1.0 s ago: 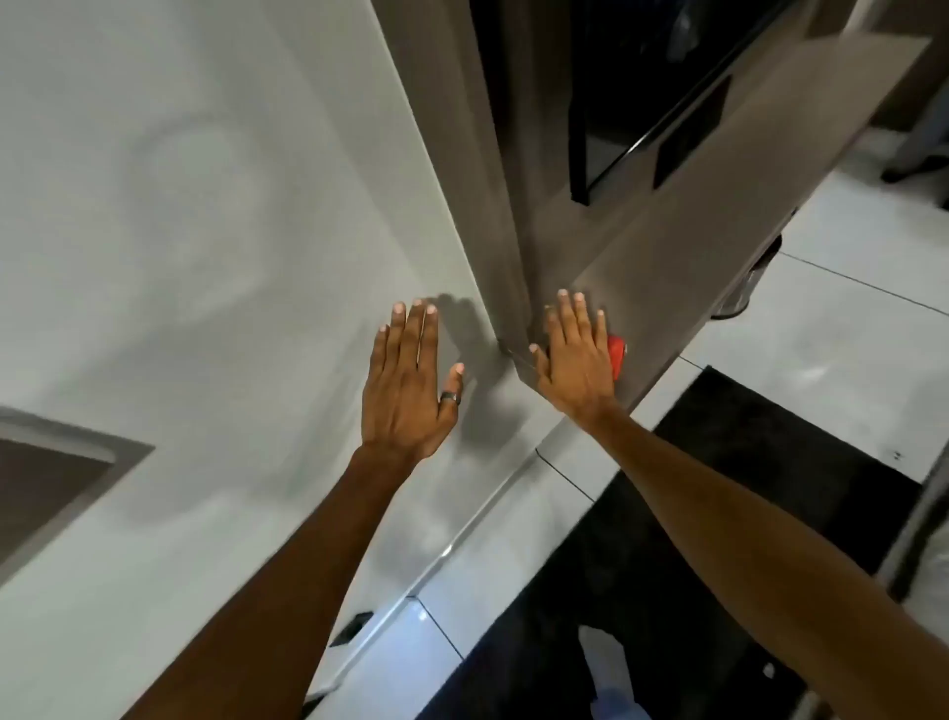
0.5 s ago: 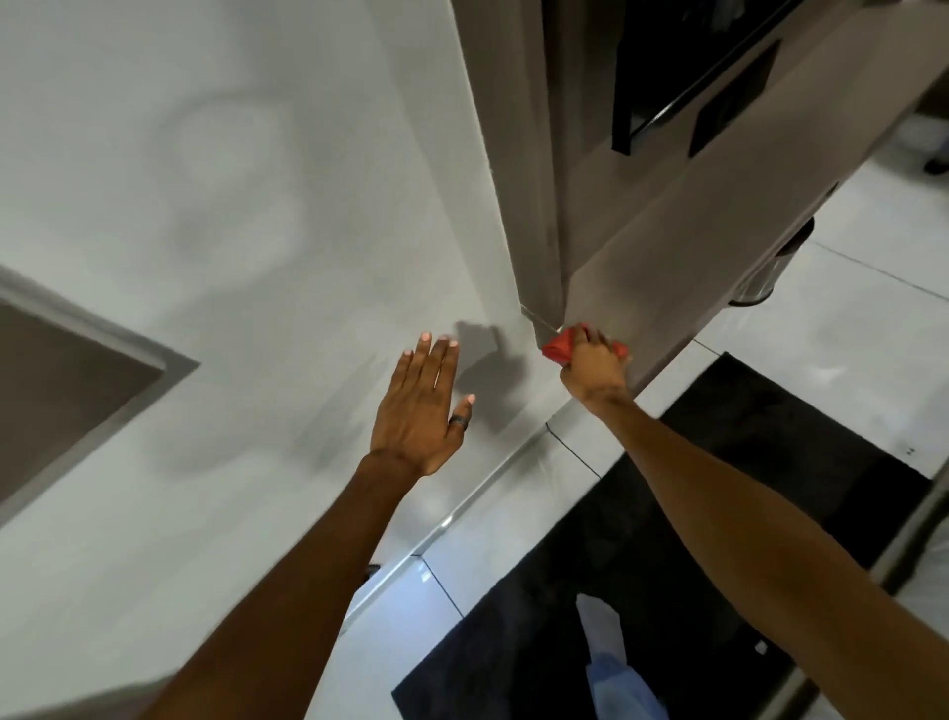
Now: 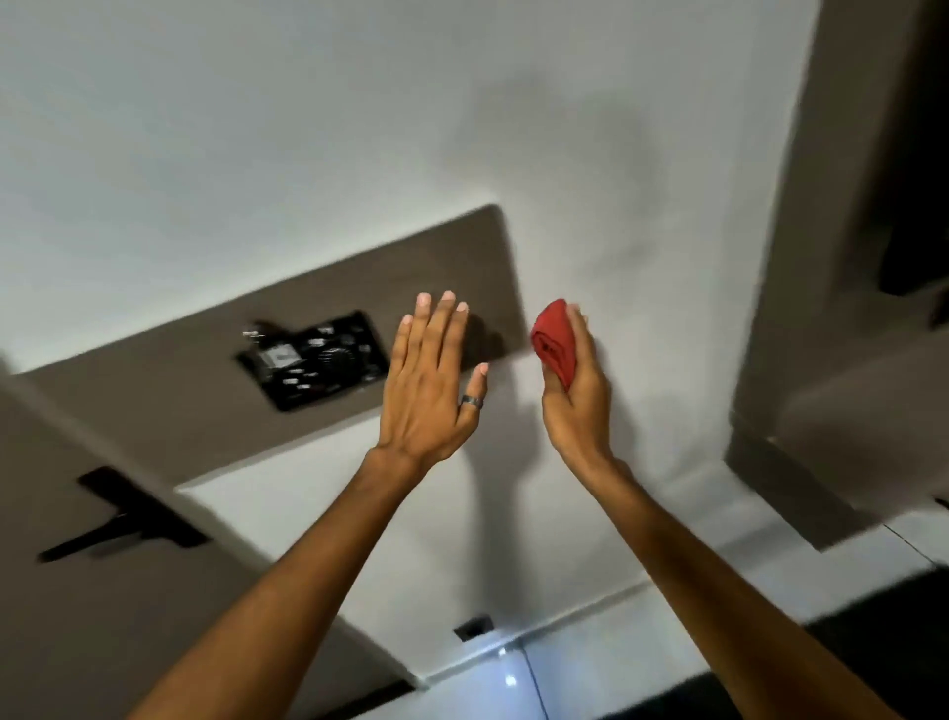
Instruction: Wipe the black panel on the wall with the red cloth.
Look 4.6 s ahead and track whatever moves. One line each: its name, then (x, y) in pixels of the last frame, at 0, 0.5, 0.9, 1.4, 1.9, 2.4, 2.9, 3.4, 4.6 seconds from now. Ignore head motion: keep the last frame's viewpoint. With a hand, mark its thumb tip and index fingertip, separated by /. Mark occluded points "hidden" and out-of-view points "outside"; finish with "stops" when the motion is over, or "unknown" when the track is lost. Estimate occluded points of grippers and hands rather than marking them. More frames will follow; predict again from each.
red cloth: (555, 341) (306, 365) (290, 364) (334, 366) (309, 334) (302, 327) (323, 354) (325, 359) (264, 388)
left hand: (479, 363)/(456, 304) (169, 400)/(116, 341) (196, 371)/(144, 320) (222, 365)/(159, 325) (221, 367)/(157, 329) (222, 368)/(159, 329) (235, 373)/(179, 335) (234, 374)/(177, 335) (217, 378)/(169, 336)
right hand: (547, 367)/(573, 307) (334, 407)/(302, 346) (299, 351)/(321, 301) (330, 375)/(326, 340) (312, 342)/(305, 305) (308, 340)/(293, 298) (327, 368)/(318, 332) (323, 369)/(309, 334) (280, 396)/(283, 352)

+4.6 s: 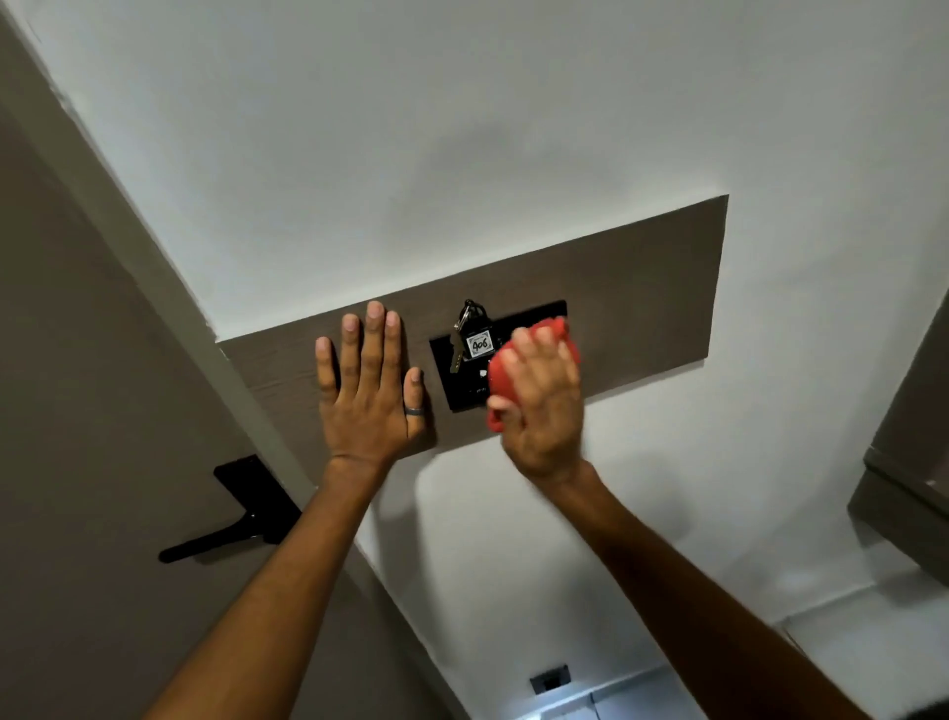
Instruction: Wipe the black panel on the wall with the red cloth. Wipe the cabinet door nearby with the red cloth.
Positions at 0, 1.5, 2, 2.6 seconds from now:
red cloth: (531, 367) (554, 325) (634, 406) outside
left hand: (407, 366)/(381, 313) (408, 365)/(380, 314) (482, 457)/(457, 402) (858, 478)/(822, 431)
right hand: (493, 386)/(508, 337) (507, 349)/(503, 303) (631, 397)/(630, 369) outside/(933, 447)

